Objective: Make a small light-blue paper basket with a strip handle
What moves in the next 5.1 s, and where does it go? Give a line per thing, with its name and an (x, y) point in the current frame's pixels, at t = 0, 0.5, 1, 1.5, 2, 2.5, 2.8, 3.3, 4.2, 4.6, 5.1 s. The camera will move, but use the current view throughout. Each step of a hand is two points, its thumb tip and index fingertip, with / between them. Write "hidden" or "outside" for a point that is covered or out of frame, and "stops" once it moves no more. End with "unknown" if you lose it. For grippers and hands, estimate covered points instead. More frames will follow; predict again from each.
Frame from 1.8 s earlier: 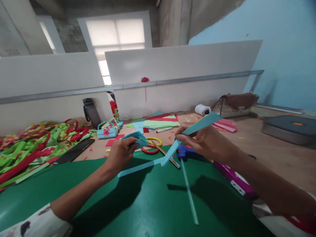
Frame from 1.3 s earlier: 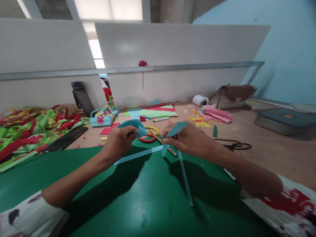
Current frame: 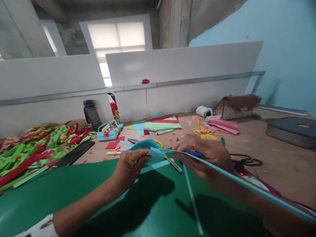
light-blue folded paper basket: (147, 151) (152, 155) (154, 157) (154, 158) (158, 162) (159, 162) (159, 162) (160, 162) (159, 163) (153, 170) (156, 175)
long light-blue paper strip: (222, 172) (227, 171) (228, 179) (228, 184) (228, 184) (229, 183) (229, 185) (230, 188) (227, 190) (183, 118) (160, 120)
left hand: (148, 155)/(151, 155) (151, 157)/(154, 158) (153, 160)/(156, 159) (155, 161)/(158, 161) (157, 164)/(160, 164) (164, 164)/(164, 169) (164, 165)/(164, 171) (165, 165)/(165, 171) (167, 165)/(164, 174) (159, 152)/(157, 158) (164, 164)/(162, 155)
right hand: (176, 153)/(178, 158) (178, 153)/(181, 158) (177, 154)/(180, 160) (175, 156)/(179, 163) (174, 156)/(178, 162) (173, 155)/(177, 161) (172, 156)/(176, 161) (171, 155)/(174, 160) (171, 157)/(173, 161) (163, 145)/(160, 145) (156, 140)/(160, 150)

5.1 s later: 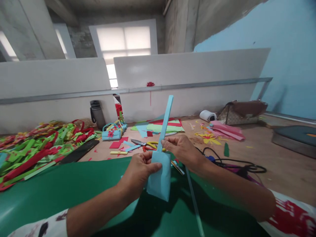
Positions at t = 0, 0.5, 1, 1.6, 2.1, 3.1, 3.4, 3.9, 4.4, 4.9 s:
light-blue folded paper basket: (160, 175) (162, 179) (161, 181) (160, 179) (158, 179) (157, 179) (158, 177) (161, 172) (157, 166) (155, 157)
long light-blue paper strip: (165, 122) (166, 124) (164, 124) (161, 123) (166, 116) (172, 192) (169, 191) (161, 191) (158, 193) (154, 193)
left hand: (167, 165)/(166, 156) (170, 167)/(169, 160) (167, 163)/(167, 161) (162, 155)/(161, 162) (161, 153)/(159, 162) (160, 156)/(156, 164) (161, 152)/(159, 162) (165, 153)/(166, 152) (160, 151)/(160, 152) (162, 152)/(160, 157)
right hand: (161, 141)/(164, 152) (162, 146)/(168, 153) (159, 142)/(167, 154) (162, 154)/(161, 158) (161, 154)/(153, 153) (165, 153)/(157, 155) (164, 156)/(156, 153) (165, 163)/(156, 155) (165, 163)/(153, 157) (168, 161)/(158, 161)

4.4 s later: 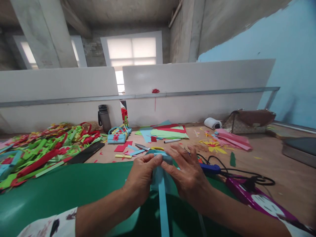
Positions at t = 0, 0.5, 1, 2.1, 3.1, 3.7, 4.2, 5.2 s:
light-blue folded paper basket: (162, 171) (160, 162) (160, 158) (162, 158) (163, 162) (172, 177) (156, 147) (157, 147)
long light-blue paper strip: (163, 197) (159, 198) (151, 201) (153, 204) (153, 205) (171, 210) (167, 170) (165, 162)
left hand: (165, 156)/(165, 158) (167, 157)/(165, 162) (168, 158)/(165, 164) (172, 162)/(170, 165) (170, 160)/(165, 163) (177, 172)/(172, 180) (151, 142)/(153, 145) (150, 142)/(154, 145)
right hand: (170, 169)/(158, 162) (173, 166)/(163, 166) (173, 165)/(166, 167) (171, 159)/(173, 147) (173, 157)/(174, 161) (172, 156)/(172, 160) (170, 160)/(183, 176) (167, 165)/(168, 169)

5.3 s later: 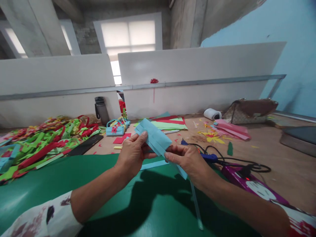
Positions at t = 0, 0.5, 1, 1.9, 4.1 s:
light-blue folded paper basket: (155, 137) (157, 138) (159, 140) (157, 140) (119, 122)
long light-blue paper strip: (161, 152) (163, 156) (164, 158) (163, 156) (131, 125)
left hand: (148, 133)/(152, 135) (151, 134)/(153, 136) (143, 128)/(148, 130) (165, 150)/(157, 158) (133, 124)/(126, 128)
right hand: (163, 155)/(162, 155) (163, 155)/(164, 162) (162, 156)/(166, 163) (164, 157)/(164, 161) unknown

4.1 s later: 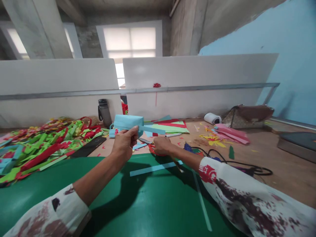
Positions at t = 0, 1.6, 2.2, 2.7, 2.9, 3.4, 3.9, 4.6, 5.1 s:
light-blue folded paper basket: (128, 125) hidden (134, 122) (138, 122) (143, 121) (144, 122) (144, 123) stops
long light-blue paper strip: (140, 128) hidden (149, 123) (152, 123) (155, 122) (145, 125) (144, 127) stops
scissors with red and yellow handles: hidden (168, 169) (171, 173) (169, 167) (173, 159) stops

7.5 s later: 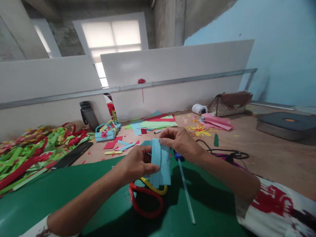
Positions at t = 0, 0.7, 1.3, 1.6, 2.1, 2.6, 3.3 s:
light-blue folded paper basket: (160, 162) (149, 180) (144, 157) (142, 154) (145, 155) stops
long light-blue paper strip: (156, 160) (159, 182) (143, 131) (148, 133) (152, 150) (151, 153) (150, 153)
left hand: (163, 168)/(163, 163) (151, 150)/(155, 151) (129, 142)/(130, 149) (134, 145)/(136, 150) (147, 148)/(153, 149) (146, 147)/(153, 150) (148, 148)/(156, 149)
right hand: (158, 141)/(161, 141) (154, 150)/(155, 148) (153, 165)/(153, 152) (156, 157)/(152, 150) (159, 157)/(152, 152) (161, 159)/(153, 155) (164, 159)/(154, 158)

